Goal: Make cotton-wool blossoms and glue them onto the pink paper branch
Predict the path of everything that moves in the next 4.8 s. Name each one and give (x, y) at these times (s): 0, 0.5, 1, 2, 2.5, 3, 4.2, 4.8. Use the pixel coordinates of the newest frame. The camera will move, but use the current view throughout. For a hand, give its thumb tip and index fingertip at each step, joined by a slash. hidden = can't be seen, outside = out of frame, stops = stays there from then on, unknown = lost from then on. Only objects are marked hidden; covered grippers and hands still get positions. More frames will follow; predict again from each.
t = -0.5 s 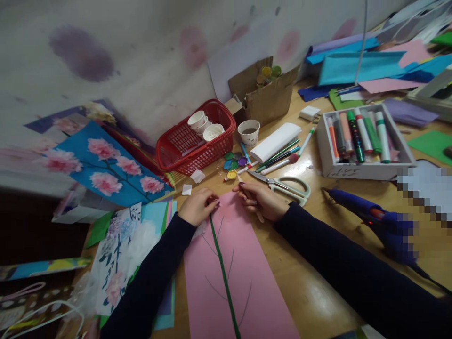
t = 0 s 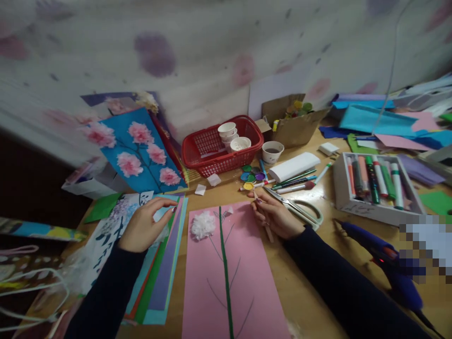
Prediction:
wooden craft stick: (263, 218) hidden hidden (293, 229) (296, 230) hidden (296, 257) (295, 276)
small white cotton-wool tuft: hidden hidden hidden hidden hidden (238, 254) (252, 252) (250, 247)
left hand: (174, 207)/(177, 205) (107, 231)/(112, 227) (125, 236)/(127, 237) (129, 236)/(129, 236) (130, 231)/(127, 234) (236, 251)/(227, 239) (244, 260)/(246, 232) (244, 246)/(249, 245)
right hand: (256, 201)/(251, 195) (269, 190)/(275, 207) (273, 198)/(268, 185) (267, 206)/(261, 212) (269, 221)/(263, 226) (262, 233)/(251, 247) (254, 249)/(248, 251) (253, 254)/(243, 253)

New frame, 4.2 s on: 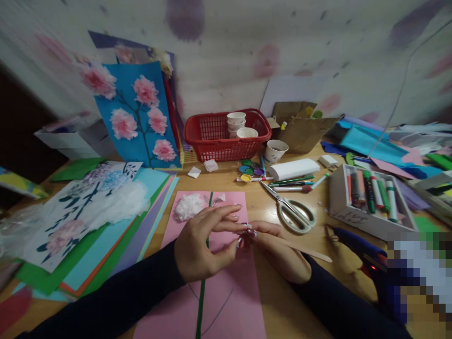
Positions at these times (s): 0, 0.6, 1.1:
wooden craft stick: (293, 246) (289, 266) (279, 279)
left hand: (234, 242)/(243, 210) (235, 229)/(241, 228) (232, 227)/(245, 224)
right hand: (247, 233)/(238, 235) (245, 237)/(232, 237) (240, 244)/(234, 244)

